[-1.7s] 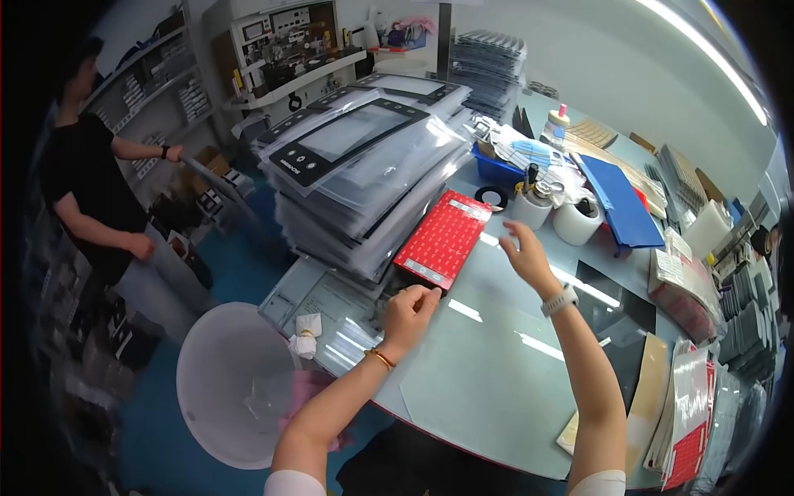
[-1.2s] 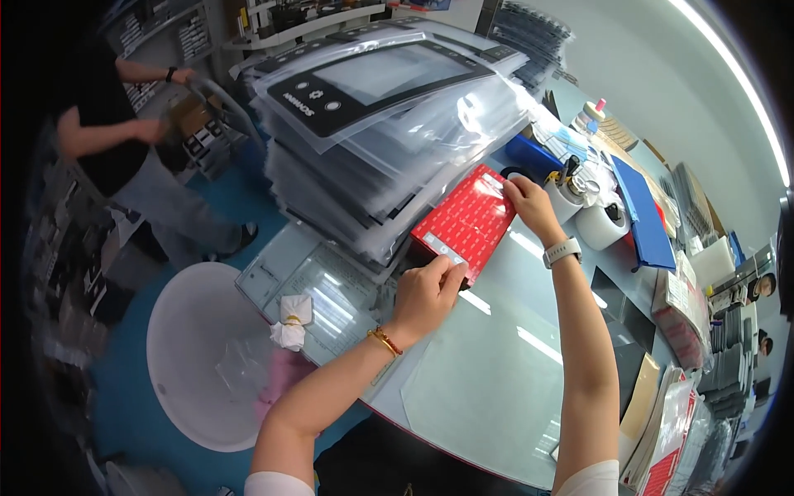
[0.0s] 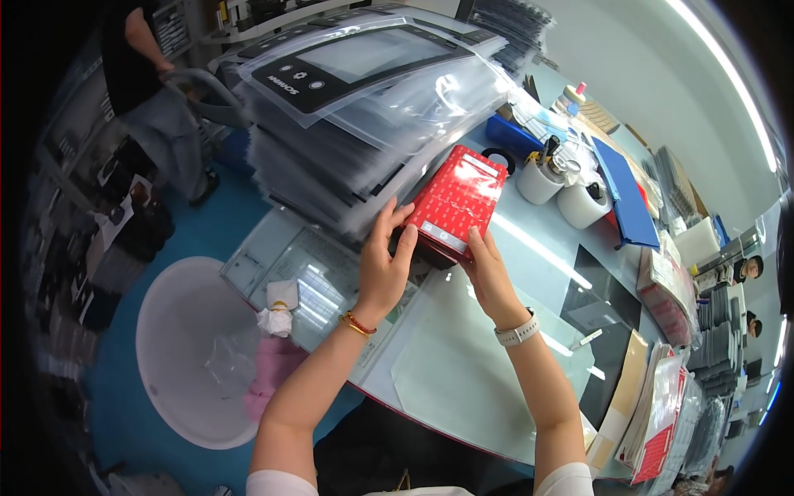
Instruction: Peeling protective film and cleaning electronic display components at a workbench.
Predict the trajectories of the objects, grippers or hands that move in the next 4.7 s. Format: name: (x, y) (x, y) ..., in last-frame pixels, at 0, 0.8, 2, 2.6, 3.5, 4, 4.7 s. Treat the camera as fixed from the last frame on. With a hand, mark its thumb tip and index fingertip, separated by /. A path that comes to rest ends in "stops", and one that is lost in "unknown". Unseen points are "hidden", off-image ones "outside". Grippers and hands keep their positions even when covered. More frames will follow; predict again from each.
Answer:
stack of red-backed panels: (458, 202) (461, 200) (485, 219) stops
left hand: (412, 227)/(398, 198) (439, 223)/(412, 200) (451, 229)/(448, 203) (447, 231)/(448, 206) (463, 251)/(449, 217) stops
right hand: (476, 224)/(463, 213) (480, 226)/(465, 218) (484, 263)/(495, 245) (514, 239)/(504, 240) (502, 243)/(509, 267) (517, 238)/(514, 253) (514, 234)/(521, 249)

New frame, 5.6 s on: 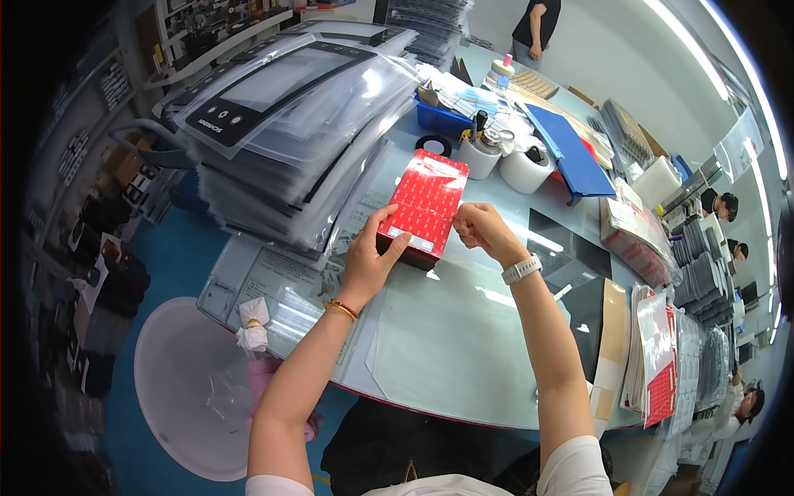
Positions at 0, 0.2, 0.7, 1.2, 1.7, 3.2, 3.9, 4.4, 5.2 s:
right hand: (457, 212)/(467, 224) (457, 212)/(468, 225) (454, 209)/(463, 227) (449, 231)/(459, 247) (456, 215)/(459, 233) (462, 214)/(461, 227) (455, 211)/(464, 224) (458, 208)/(463, 223) (427, 347)/(439, 366)

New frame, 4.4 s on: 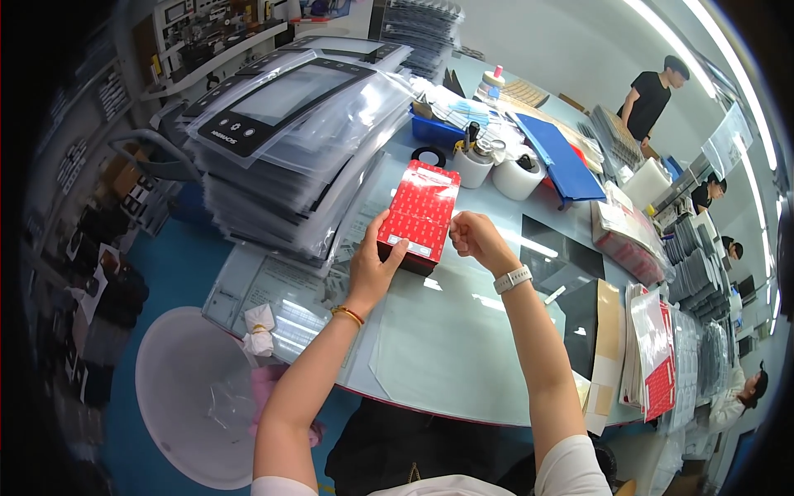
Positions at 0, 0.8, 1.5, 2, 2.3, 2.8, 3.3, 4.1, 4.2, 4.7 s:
left hand: (405, 241)/(385, 214) (397, 241)/(380, 213) (350, 223)/(356, 208) (344, 221)/(348, 208) (343, 224)/(346, 210) (348, 225)/(349, 212) (350, 230)/(352, 218) (322, 267)/(321, 245) (320, 279)/(319, 255) (239, 119)/(220, 93)
right hand: (453, 215)/(458, 229) (428, 348)/(440, 367) (518, 322)/(512, 340) (513, 323)/(505, 340) (509, 324)/(501, 340) (512, 324)/(505, 340) (516, 328)/(508, 342) (510, 329)/(501, 342) (511, 329)/(501, 340) (519, 332)/(514, 346)

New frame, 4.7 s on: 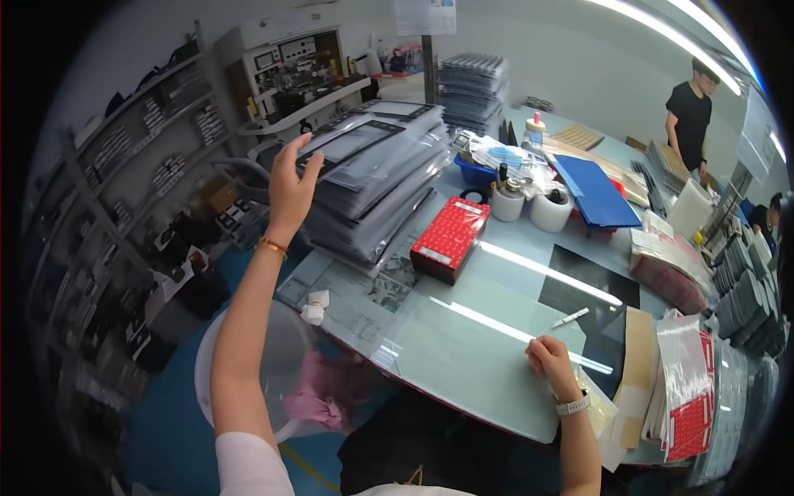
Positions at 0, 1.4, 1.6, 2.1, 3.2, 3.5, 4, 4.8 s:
black-framed display panel: (349, 145) (337, 127) (341, 123) (403, 210) (503, 384) (627, 356) (522, 356) (495, 370)
clear plastic sleeve: (361, 153) (355, 138) (357, 136) (388, 195) (437, 338) (297, 313) hidden hidden
left hand: (318, 155)/(307, 139) (285, 123)/(295, 132) (292, 121)/(302, 137) (413, 232)/(400, 263) (438, 369)/(448, 390) (205, 330)/(216, 318) (212, 386)/(212, 386) (450, 372)/(445, 323)
right hand: (531, 341)/(527, 355) (536, 337)/(532, 352) (534, 338)/(529, 351) (558, 327)/(551, 338) (562, 429)/(569, 310) (687, 345)/(655, 308) (550, 289)/(506, 304) (505, 312)/(492, 318)

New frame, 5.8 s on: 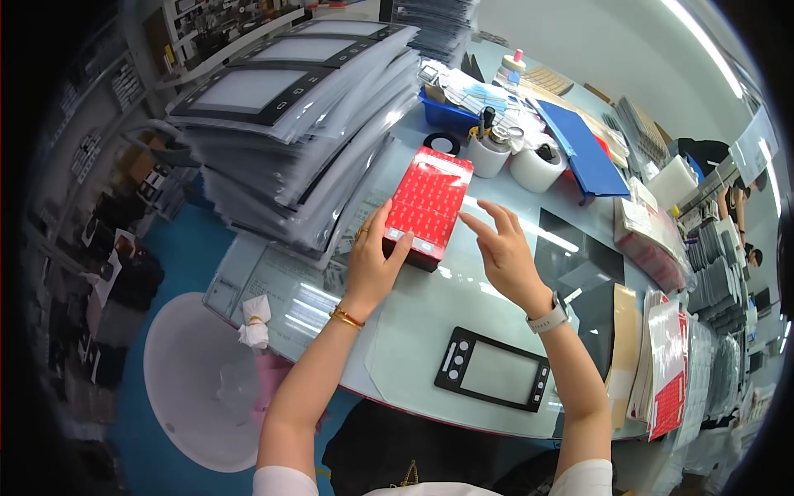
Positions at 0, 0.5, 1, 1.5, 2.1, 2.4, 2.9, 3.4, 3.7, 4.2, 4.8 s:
right hand: (484, 242)/(464, 217) (465, 224)/(421, 209) (461, 221)/(421, 206) (479, 248)/(452, 222) (464, 283)/(437, 260) (478, 243)/(458, 214) (473, 246)/(459, 216) (487, 196)/(469, 168) (483, 198)/(468, 173) (469, 259)/(461, 228) (457, 216)/(462, 235)

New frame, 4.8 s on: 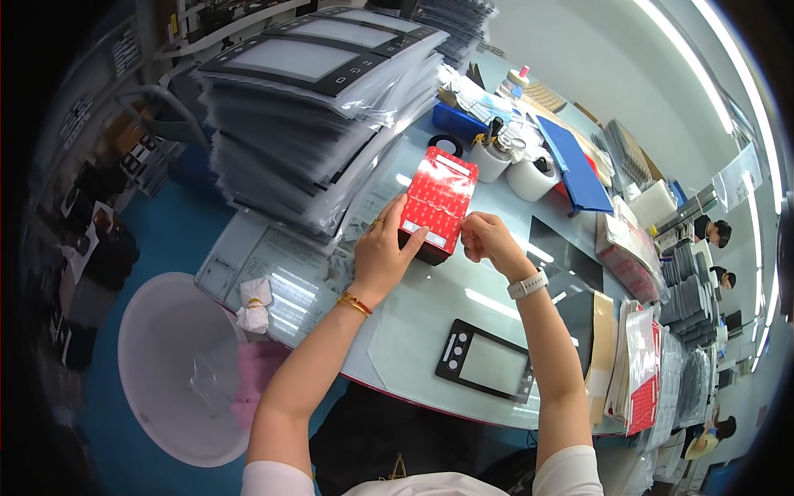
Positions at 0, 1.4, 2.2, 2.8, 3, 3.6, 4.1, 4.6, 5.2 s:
white liner sheet with red adhesive: (641, 370) (641, 370) (641, 370) (641, 370) (641, 370) (626, 360) (621, 346) (631, 348) (603, 390)
left hand: (424, 230)/(402, 196) (375, 205)/(382, 203) (378, 216)/(384, 207) (382, 217)/(373, 198) (360, 205)/(352, 190) (375, 235)/(372, 215) (394, 292)/(398, 274) (432, 334)/(440, 320) (537, 336)/(557, 349)
right hand: (463, 217)/(466, 235) (499, 406)/(532, 357) (499, 407)/(533, 355) (525, 401)/(557, 363) (616, 406)/(615, 402) (662, 402)/(657, 401) (655, 383)/(658, 384) (624, 399)/(637, 387) (611, 447)/(632, 435)

